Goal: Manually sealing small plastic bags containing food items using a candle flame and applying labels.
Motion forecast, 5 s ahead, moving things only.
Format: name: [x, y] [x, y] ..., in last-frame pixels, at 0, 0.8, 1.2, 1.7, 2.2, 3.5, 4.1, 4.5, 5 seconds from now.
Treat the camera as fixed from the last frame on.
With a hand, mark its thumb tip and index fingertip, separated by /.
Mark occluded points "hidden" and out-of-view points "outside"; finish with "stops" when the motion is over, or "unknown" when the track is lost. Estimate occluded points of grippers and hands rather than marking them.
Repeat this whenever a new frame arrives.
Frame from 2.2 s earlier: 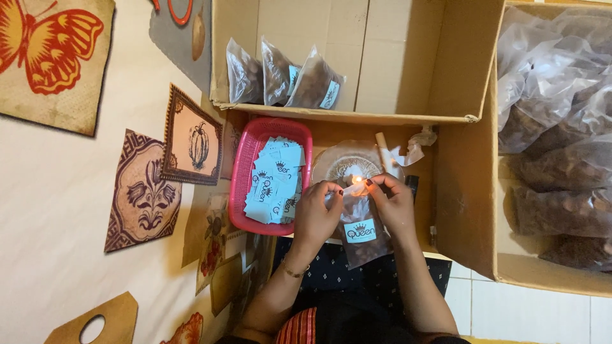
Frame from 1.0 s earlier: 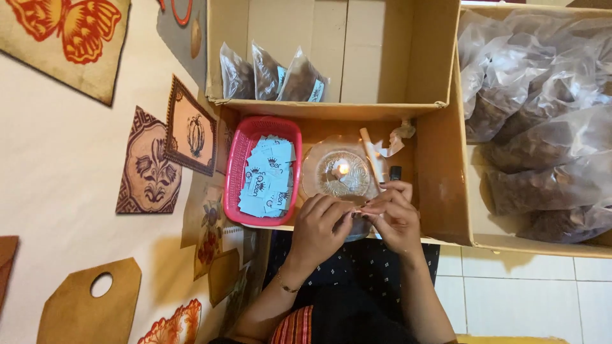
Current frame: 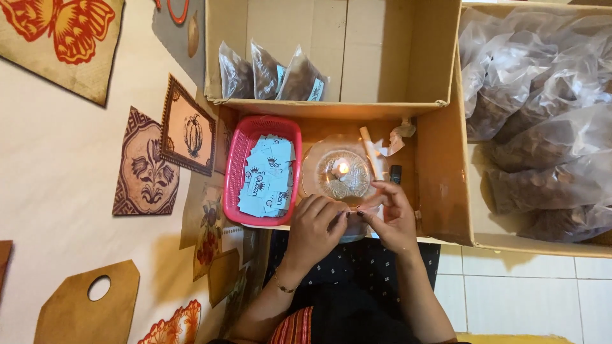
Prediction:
small labeled plastic food bag: [356, 225] [352, 224] [349, 216] [342, 212] [347, 212] [347, 212] [343, 212] [349, 212] [355, 213]
left hand: [345, 211]/[345, 210] [329, 201]/[332, 198] [317, 184]/[318, 173] [318, 179]/[313, 168] [324, 176]/[322, 167] [324, 176]/[322, 168] [318, 176]/[316, 169] [324, 175]/[322, 169] [334, 176]/[332, 167]
right hand: [360, 211]/[378, 178] [360, 195]/[360, 194] [356, 183]/[356, 184] [354, 179]/[352, 180] [363, 177]/[361, 179] [364, 178]/[360, 179] [359, 176]/[356, 178] [365, 179]/[362, 178] [375, 180]/[373, 180]

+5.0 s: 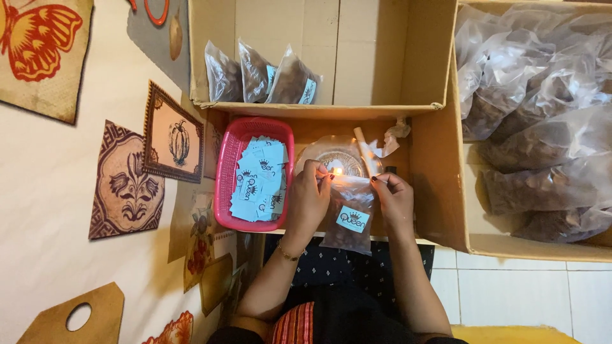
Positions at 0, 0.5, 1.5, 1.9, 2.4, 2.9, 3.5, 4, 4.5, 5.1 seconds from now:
small labeled plastic food bag: [350, 216] [341, 215] [347, 216] [344, 215] [338, 214] [340, 219] [352, 229] [356, 234] [357, 237] [357, 242]
left hand: [328, 179]/[326, 170] [315, 179]/[312, 172] [323, 179]/[320, 172] [318, 178]/[314, 172] [310, 178]/[307, 173] [313, 191]/[313, 182] [330, 224]/[330, 213] [335, 229]/[339, 215] [336, 231]/[342, 219] [343, 238]/[349, 223]
right hand: [370, 182]/[368, 182] [354, 179]/[352, 179] [363, 182]/[360, 181] [360, 179]/[358, 179] [353, 178]/[350, 177] [357, 187]/[354, 187] [368, 210]/[366, 213] [373, 215]/[370, 219] [373, 219]/[370, 223] [372, 225]/[370, 228]

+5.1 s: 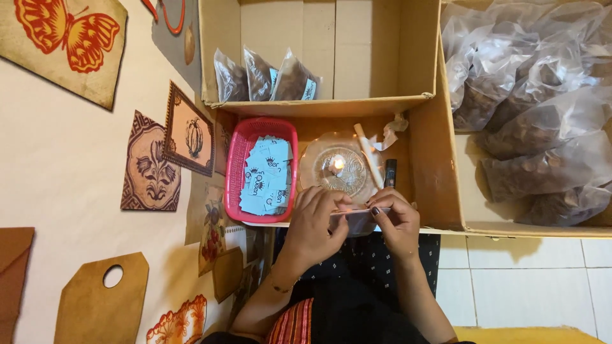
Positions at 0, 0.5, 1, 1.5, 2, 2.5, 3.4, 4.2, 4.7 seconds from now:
left hand: [344, 218]/[348, 202] [349, 216]/[349, 212] [364, 217]/[358, 215] [363, 216]/[358, 215] [353, 219]/[357, 209] [360, 217]/[362, 216] [357, 220]/[358, 196] [343, 215]/[337, 205] [345, 215]/[337, 215]
right hand: [371, 207]/[369, 210] [375, 208]/[373, 213] [373, 213]/[371, 216] [372, 212]/[371, 216] [375, 212]/[374, 217] [379, 212]/[377, 218] [383, 213]/[380, 218] [383, 211]/[380, 215] [362, 210]/[359, 202]

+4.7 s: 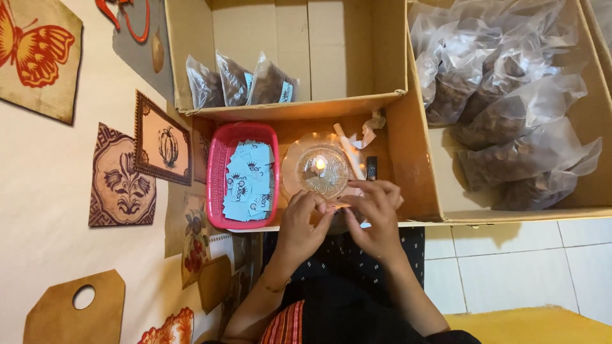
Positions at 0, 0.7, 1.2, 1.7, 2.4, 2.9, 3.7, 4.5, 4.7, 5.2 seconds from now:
small labeled plastic food bag: [338, 220] [332, 220] [325, 213] [331, 213] [324, 211] stops
left hand: [329, 213]/[320, 213] [320, 211]/[316, 211] [300, 198]/[296, 218] [321, 196]/[318, 195] [309, 175]/[310, 168] [311, 173]/[304, 168] stops
right hand: [345, 207]/[342, 198] [338, 204]/[334, 206] [348, 195]/[344, 199] [345, 188]/[348, 197] [344, 181]/[345, 181] stops

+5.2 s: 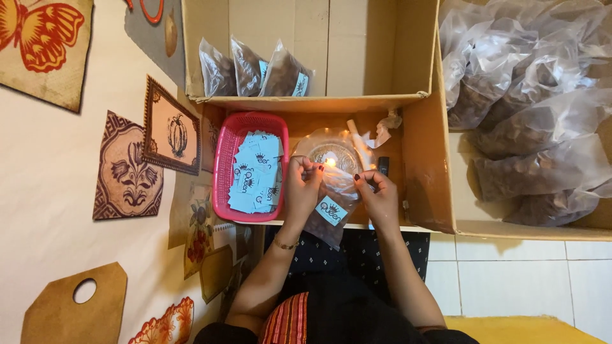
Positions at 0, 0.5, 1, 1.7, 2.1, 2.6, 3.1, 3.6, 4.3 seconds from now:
small labeled plastic food bag: [332, 207] [331, 206] [329, 206] [332, 208] [333, 208] [332, 208] [333, 208] [335, 214] [354, 234]
left hand: [319, 171]/[311, 166] [317, 167]/[309, 165] [314, 168]/[306, 166] [318, 169]/[310, 168] [324, 169]/[314, 167] [324, 169]/[314, 169] [325, 170]/[316, 166] [308, 179]/[305, 177] [332, 220]/[328, 216]
right hand: [357, 178]/[355, 179] [355, 175]/[355, 176] [352, 174]/[352, 176] [356, 177]/[356, 179] [361, 180]/[360, 182] [360, 181]/[360, 182] [361, 182]/[362, 184] [360, 192]/[359, 193] [384, 219]/[381, 224]

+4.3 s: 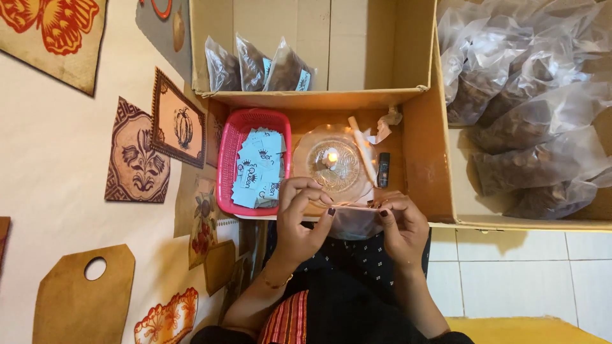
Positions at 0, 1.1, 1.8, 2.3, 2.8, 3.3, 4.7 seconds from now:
small labeled plastic food bag: [354, 222] [351, 226] [350, 226] [348, 226] [352, 225] [359, 225] [339, 210]
left hand: [332, 208]/[329, 204] [327, 222]/[321, 194] [337, 222]/[337, 179] [348, 242]/[336, 177] [350, 222]/[345, 180] [347, 210]/[350, 207] [325, 176]/[328, 175]
right hand: [383, 207]/[381, 213] [379, 210]/[377, 215] [375, 213]/[373, 217] [375, 211]/[373, 216] [371, 209]/[370, 213] [376, 207]/[375, 212] [356, 173]/[355, 174]

